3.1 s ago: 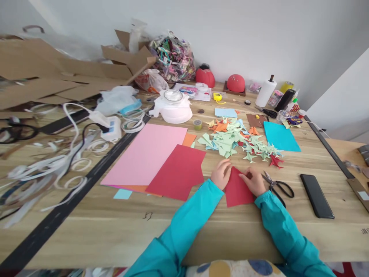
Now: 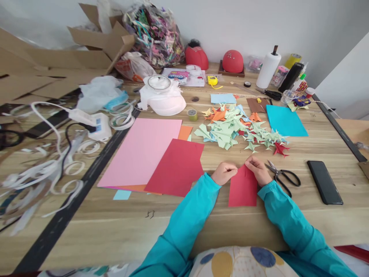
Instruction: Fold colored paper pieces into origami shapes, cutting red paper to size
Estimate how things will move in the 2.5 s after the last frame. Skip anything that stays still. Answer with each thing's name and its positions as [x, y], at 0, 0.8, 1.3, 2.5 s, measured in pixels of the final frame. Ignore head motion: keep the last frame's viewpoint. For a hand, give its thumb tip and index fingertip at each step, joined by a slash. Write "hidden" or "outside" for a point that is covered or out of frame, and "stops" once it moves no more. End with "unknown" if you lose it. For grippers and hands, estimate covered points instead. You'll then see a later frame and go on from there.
small red folded paper: [243, 186] [241, 181] [239, 184] [238, 178]
left hand: [239, 171]/[231, 177] [240, 168]/[239, 170] [241, 167]/[238, 166] [238, 169]/[240, 166]
right hand: [246, 162]/[248, 165] [247, 160]/[247, 164] [241, 168]/[242, 171] [242, 168]/[240, 168]

